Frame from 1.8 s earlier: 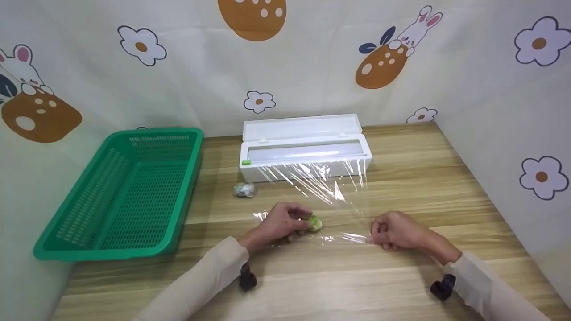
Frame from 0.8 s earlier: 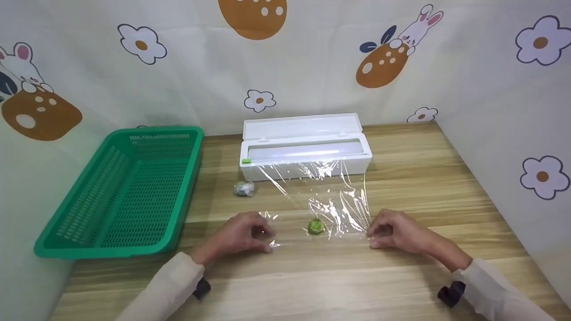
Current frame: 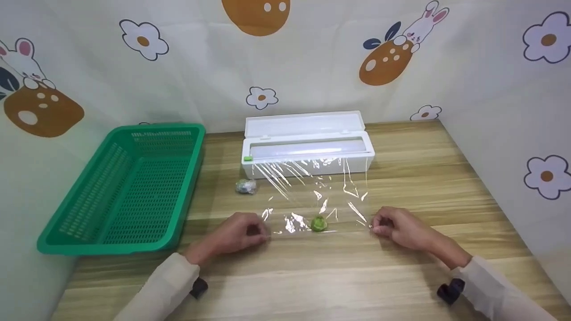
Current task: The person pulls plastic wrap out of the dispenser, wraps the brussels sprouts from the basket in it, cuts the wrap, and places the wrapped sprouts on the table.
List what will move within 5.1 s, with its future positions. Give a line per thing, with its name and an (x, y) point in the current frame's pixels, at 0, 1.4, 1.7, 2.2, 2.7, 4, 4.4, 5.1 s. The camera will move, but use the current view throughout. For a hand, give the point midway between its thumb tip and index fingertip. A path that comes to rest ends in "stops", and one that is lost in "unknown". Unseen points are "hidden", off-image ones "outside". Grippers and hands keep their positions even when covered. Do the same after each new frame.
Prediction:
green brussels sprout: (319, 224) (317, 214) (318, 214) (318, 214) (318, 212) (314, 200) (314, 195) (314, 191)
clear plastic wrap sheet: (316, 198) (316, 193) (315, 193) (315, 192) (315, 189) (317, 180) (314, 178) (314, 176)
left hand: (263, 242) (263, 215) (263, 206) (299, 220) (308, 218) (307, 204) (308, 201) (308, 193)
right hand: (370, 234) (366, 209) (361, 206) (329, 220) (318, 220) (313, 206) (311, 199) (315, 195)

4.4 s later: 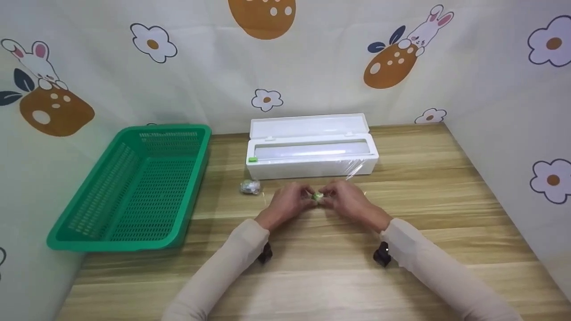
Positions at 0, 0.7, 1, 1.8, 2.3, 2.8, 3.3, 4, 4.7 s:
green brussels sprout: (318, 196) (318, 192) (318, 187) stops
left hand: (312, 202) (312, 195) (310, 190) (309, 183) (308, 183) (286, 179) (251, 168) (259, 157) (256, 158)
right hand: (315, 201) (319, 196) (317, 192) (312, 184) (312, 183) (312, 182) (304, 168) (268, 160) (246, 161)

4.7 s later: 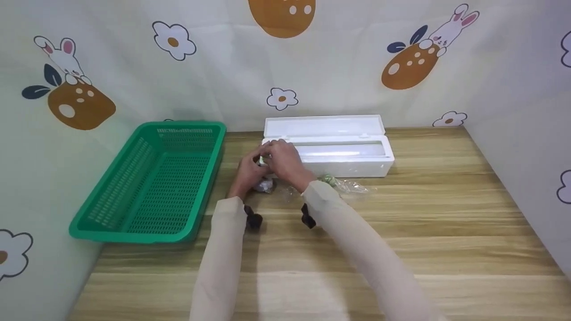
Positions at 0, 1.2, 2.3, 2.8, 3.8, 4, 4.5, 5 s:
left hand: (269, 157) (272, 158) (272, 159) (272, 158) (277, 175) (278, 182) (275, 195) (277, 201)
right hand: (259, 159) (315, 159) (384, 162) (384, 159) (378, 168) (381, 175) (384, 193) (381, 204)

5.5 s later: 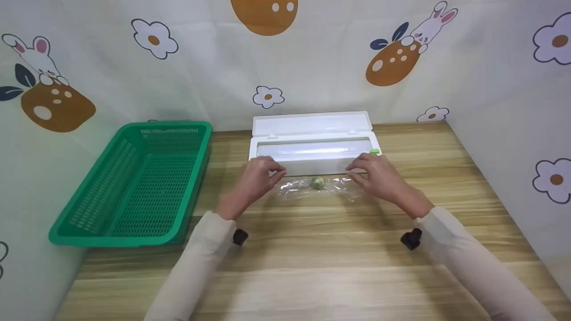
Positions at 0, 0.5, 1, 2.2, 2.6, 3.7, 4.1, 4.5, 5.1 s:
green brussels sprout: (318, 184) (316, 182) (318, 182) (319, 182) (319, 182) (320, 171) (314, 170) (315, 180) (310, 189)
left hand: (283, 176) (308, 184) (307, 188) (310, 189) (313, 187) (313, 178) (309, 174) (309, 181) (307, 190)
right hand: (344, 177) (316, 182) (313, 184) (314, 186) (316, 186) (318, 176) (312, 174) (315, 182) (307, 206)

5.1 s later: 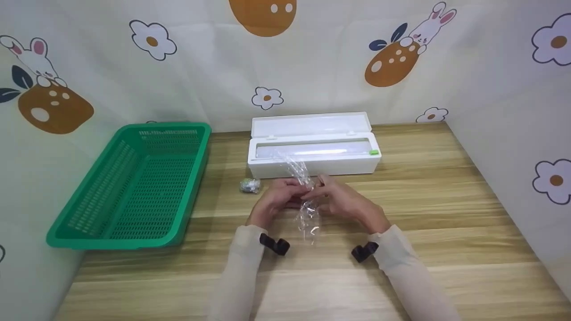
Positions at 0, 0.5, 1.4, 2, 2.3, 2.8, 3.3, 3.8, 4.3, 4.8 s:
green brussels sprout: (310, 190) (305, 176) (303, 191) (300, 196) (297, 199) (299, 206) stops
clear plastic wrap sheet: (307, 194) (311, 193) (299, 181) (295, 183) (290, 183) stops
left hand: (306, 192) (299, 177) (297, 189) (292, 195) (288, 189) (284, 177) (281, 179) (274, 166) (282, 159) (282, 159)
right hand: (306, 208) (306, 193) (307, 193) (295, 200) (294, 202) (299, 208) stops

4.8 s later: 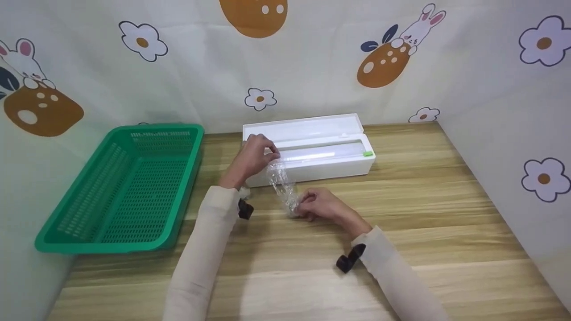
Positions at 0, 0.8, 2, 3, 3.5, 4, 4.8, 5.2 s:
green brussels sprout: (294, 208) (312, 189) (314, 191) (315, 191) (310, 185) (309, 188) stops
clear plastic wrap sheet: (284, 186) (307, 170) (309, 177) (313, 178) (310, 176) (312, 182) (309, 187) (308, 190)
left hand: (276, 160) (305, 194) (308, 188) (310, 193) (305, 188) stops
right hand: (293, 212) (313, 194) (312, 186) (313, 178) (310, 185) (310, 193) stops

